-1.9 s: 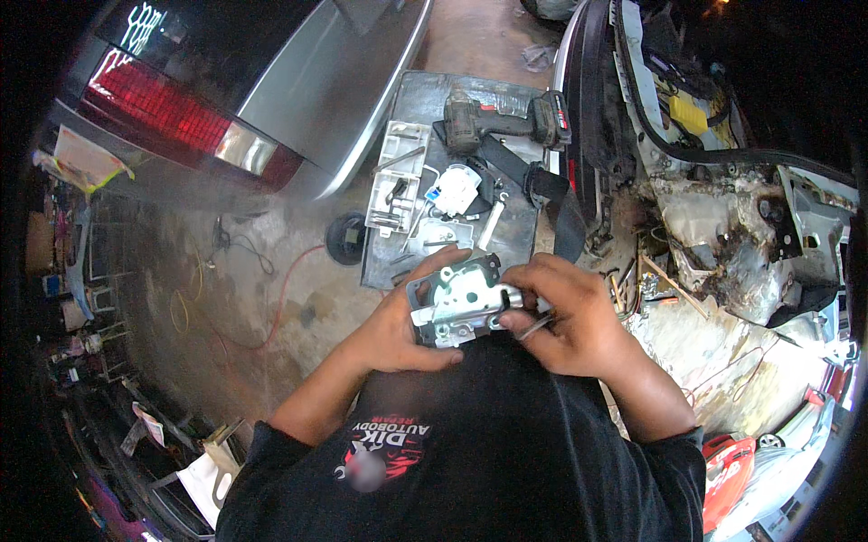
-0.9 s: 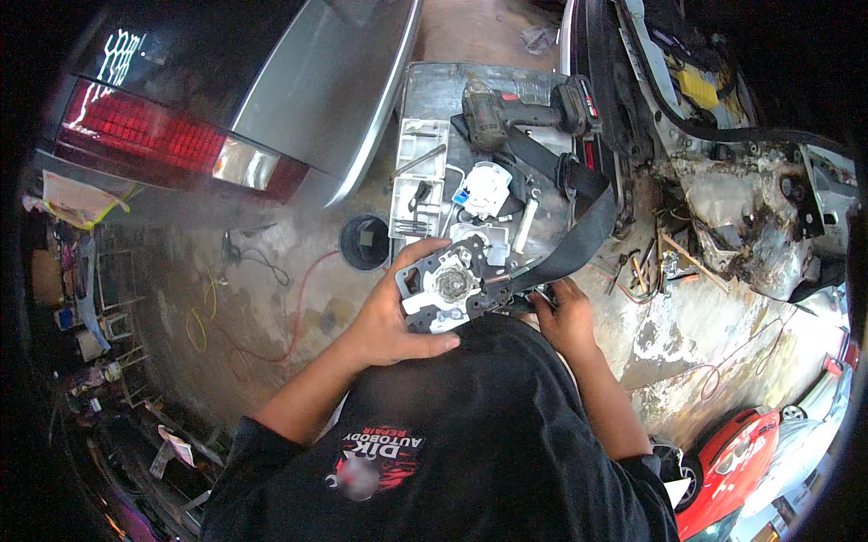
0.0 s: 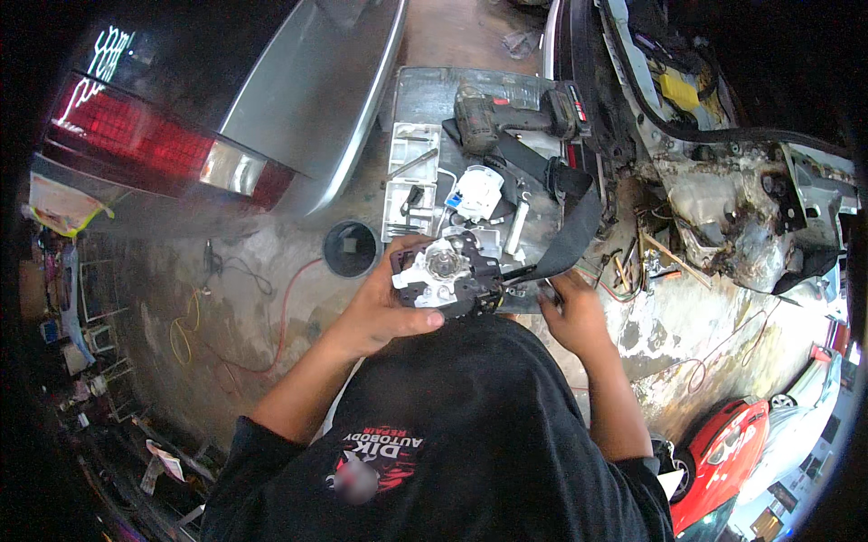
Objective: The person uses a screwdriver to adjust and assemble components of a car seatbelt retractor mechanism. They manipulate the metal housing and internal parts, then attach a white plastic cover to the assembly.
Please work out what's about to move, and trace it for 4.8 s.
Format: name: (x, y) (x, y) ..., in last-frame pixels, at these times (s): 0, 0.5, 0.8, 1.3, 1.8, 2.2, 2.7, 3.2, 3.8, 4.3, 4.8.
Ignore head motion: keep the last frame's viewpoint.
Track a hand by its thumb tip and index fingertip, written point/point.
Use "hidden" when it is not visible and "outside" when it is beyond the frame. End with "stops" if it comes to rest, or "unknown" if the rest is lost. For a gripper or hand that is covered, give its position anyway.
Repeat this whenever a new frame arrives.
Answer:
metal seatbelt retractor: (446, 276) (453, 294) (448, 289) (449, 294) (450, 309) (446, 318) (442, 325) (438, 320) (449, 312) stops
yellow-handled screwdriver: hidden (523, 333) (528, 324) (527, 338) (512, 283) (507, 280) (503, 286) (506, 295) (441, 395) (450, 379) (445, 379)
metal cover plate: (532, 287) (506, 277) stops
black seatbelt strap: (578, 230) (559, 233) stops
left hand: (441, 321)/(433, 240) (439, 341)/(433, 251) (430, 337)/(413, 288) (423, 344)/(414, 314) (424, 358)/(420, 332) (424, 367)/(421, 297) (405, 367)/(453, 284) (413, 358)/(450, 281) (426, 357)/(459, 278) (439, 368)/(459, 279) (443, 364)/(461, 278)
right hand: (542, 299)/(549, 291) (511, 347)/(515, 302) (516, 332)/(513, 302) (522, 340)/(522, 319) (491, 301)/(483, 264) (477, 299)/(476, 276) (482, 301)/(484, 262) (497, 327)/(499, 272) (456, 396)/(443, 354) (456, 383)/(441, 352) (470, 367)/(456, 352)

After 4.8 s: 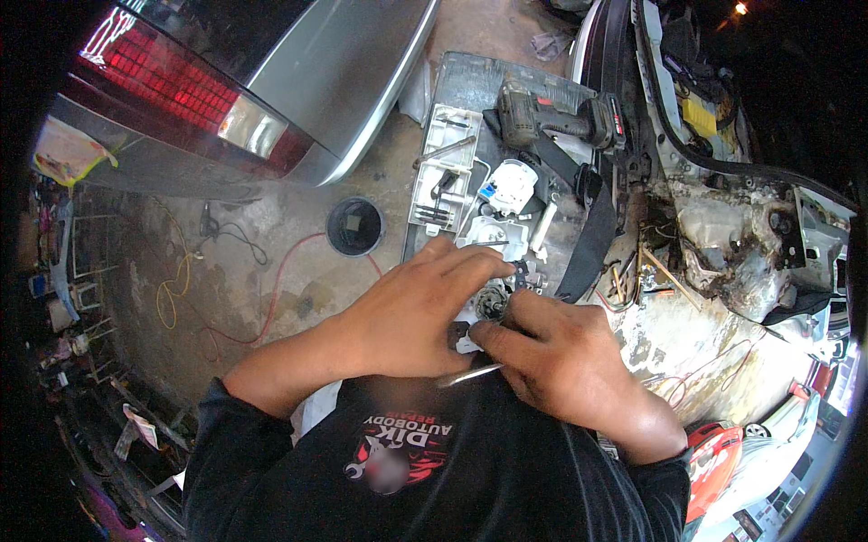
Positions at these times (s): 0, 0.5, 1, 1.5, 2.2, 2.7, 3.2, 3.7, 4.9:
metal seatbelt retractor: (491, 304) (490, 297) (491, 298) (487, 292) (480, 284) (477, 290) (484, 298) stops
yellow-handled screwdriver: (481, 370) (497, 380) (505, 386) (565, 328) (514, 338) (514, 344) (533, 349) (563, 362) (583, 345)
left hand: (474, 354)/(506, 269) (469, 346)/(508, 268) (468, 342)/(515, 266) (461, 338)/(502, 254) (453, 327)/(489, 246) (457, 330)/(491, 251) (463, 337)/(501, 260) (464, 339)/(502, 264) (453, 338)/(497, 259)
right hand: (507, 359)/(496, 343) (502, 352)/(481, 335) (509, 358)/(492, 336) (582, 361)/(563, 319) (563, 386)/(535, 337) (560, 390)/(534, 341) (587, 394)/(560, 354) (576, 387)/(569, 346) (537, 365)/(537, 333)

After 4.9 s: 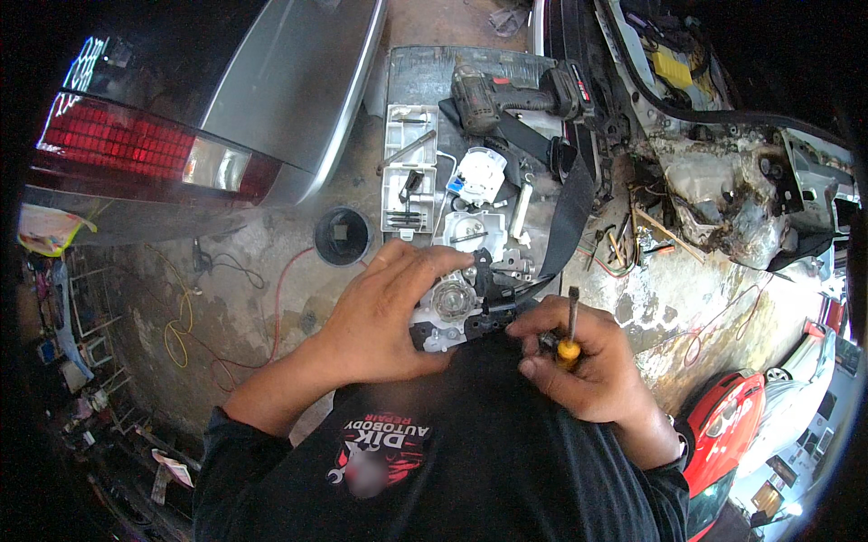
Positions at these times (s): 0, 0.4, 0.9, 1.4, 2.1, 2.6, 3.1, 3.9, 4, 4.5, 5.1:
yellow-handled screwdriver: (570, 339) (564, 296) (573, 296) (604, 298) (611, 292) (673, 244) (648, 254) (661, 255) (676, 248) (668, 254) (663, 262)
black seatbelt strap: (571, 217) (571, 217) (571, 226) (581, 244) (590, 238) (639, 207) (624, 213) (639, 216) (648, 213) (644, 217) (637, 222)
left hand: (438, 346)/(467, 261) (444, 341)/(463, 261) (442, 347)/(460, 269) (445, 345)/(460, 267) (444, 339)/(459, 257) (433, 335)/(445, 253) (437, 343)/(452, 255) (435, 345)/(452, 273) stops
right hand: (525, 365)/(518, 333) (537, 315)/(531, 273) (544, 302)/(557, 279) (568, 300)/(588, 294) (587, 276)/(597, 275) (638, 234)/(645, 240) (612, 247)/(623, 248) (629, 243)/(640, 246) (643, 236)/(653, 240) (634, 242)/(645, 245) (626, 251)/(638, 255)

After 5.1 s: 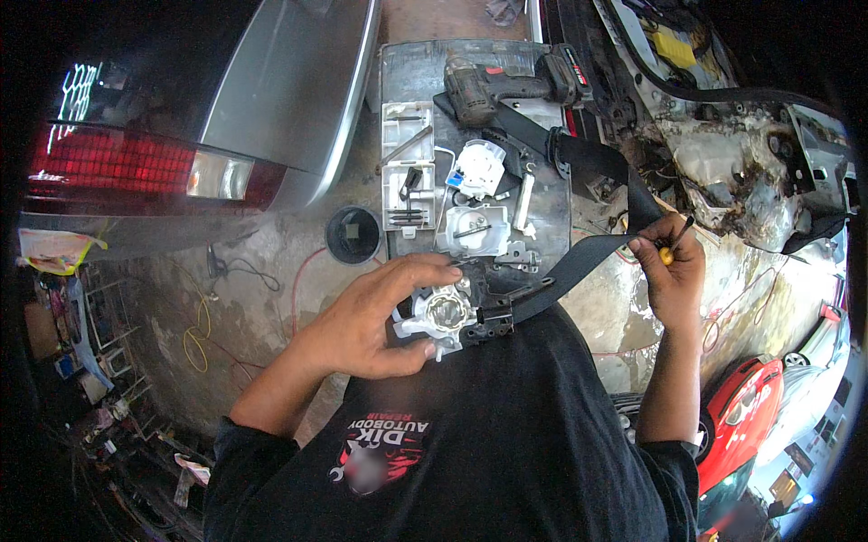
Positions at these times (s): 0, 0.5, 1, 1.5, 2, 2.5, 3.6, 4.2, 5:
yellow-handled screwdriver: (670, 249) (649, 260) (668, 250) (679, 238) (690, 231) (684, 235) (681, 238) (651, 255) (686, 233)
black seatbelt strap: (642, 209) (623, 214) (641, 208) (651, 200) (661, 191) (657, 195) (652, 200) (626, 212) (660, 195)
right hand: (631, 239)/(644, 242) (611, 253)/(627, 254) (632, 241)/(646, 239) (642, 227)/(652, 231) (655, 218)/(664, 224) (650, 221)/(659, 226) (643, 226)/(655, 229) (613, 252)/(628, 250) (650, 220)/(659, 226)

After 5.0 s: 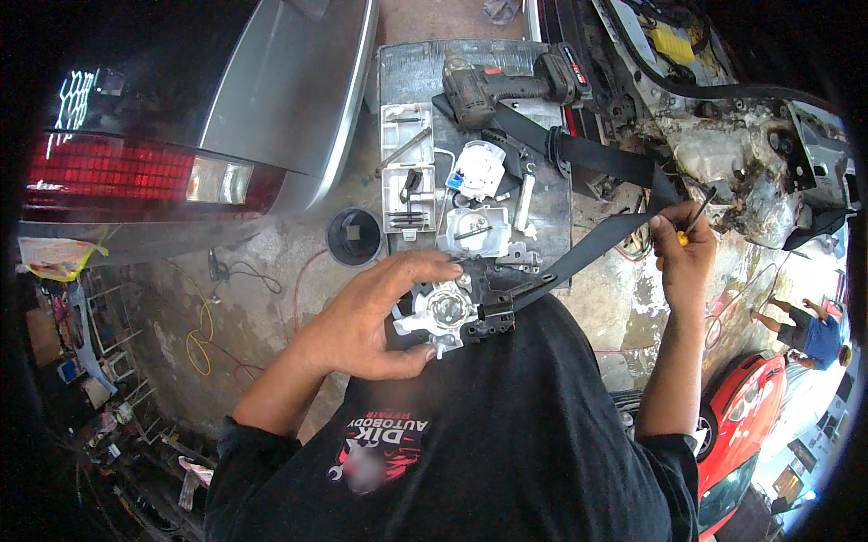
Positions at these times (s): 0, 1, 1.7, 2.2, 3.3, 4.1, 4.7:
yellow-handled screwdriver: (688, 232) (648, 255) (641, 260) (671, 248) (599, 289) (615, 280) (659, 243)
black seatbelt strap: (660, 194) (621, 210) (617, 214) (645, 206) (574, 224) (592, 218) (640, 199)
left hand: (421, 349)/(448, 272) (429, 345)/(454, 269) (422, 346)/(453, 267) (421, 348)/(450, 267) (422, 346)/(454, 266) (421, 348)/(450, 261) (429, 343)/(459, 257)
right hand: (651, 219)/(660, 226) (609, 252)/(625, 248) (603, 258)/(619, 256) (634, 242)/(646, 241) (565, 293)/(582, 284) (584, 275)/(599, 267) (626, 233)/(635, 234)

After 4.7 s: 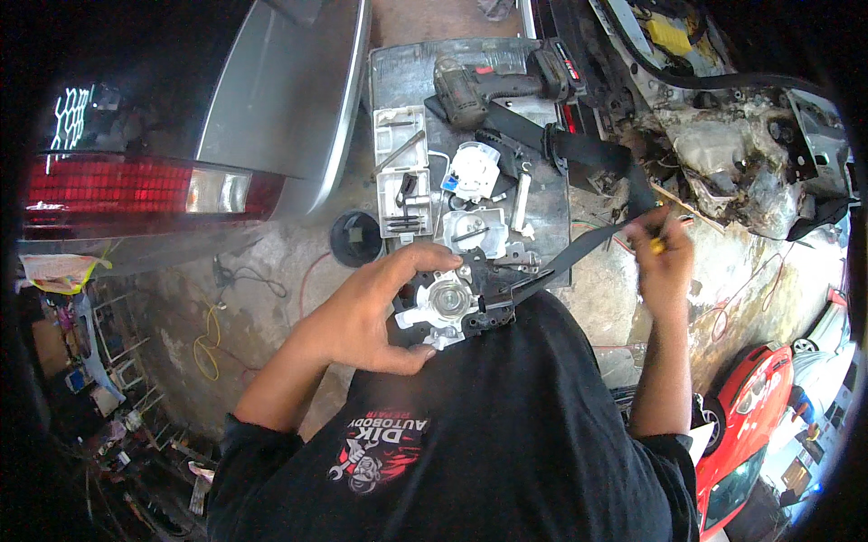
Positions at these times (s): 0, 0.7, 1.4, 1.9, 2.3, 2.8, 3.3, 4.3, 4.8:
yellow-handled screwdriver: (659, 241) (658, 224) (613, 255) (627, 248) (673, 226) (634, 250) (616, 262) (678, 231) (660, 234)
black seatbelt strap: (639, 196) (632, 189) (593, 202) (605, 202) (647, 191) (611, 202) (594, 205) (651, 190) (633, 194)
left hand: (426, 346)/(454, 261) (424, 344)/(452, 246) (429, 343)/(456, 240) (428, 343)/(459, 254) (427, 344)/(460, 250) (427, 343)/(458, 236) (430, 340)/(463, 243) (426, 342)/(449, 257) (428, 342)/(457, 240)
right hand: (625, 232)/(634, 233) (624, 210)/(634, 218) (577, 256)/(591, 253) (590, 248)/(603, 247) (637, 217)/(645, 221) (595, 253)/(609, 250) (581, 262)/(597, 257) (643, 219)/(652, 224) (624, 227)/(635, 228)

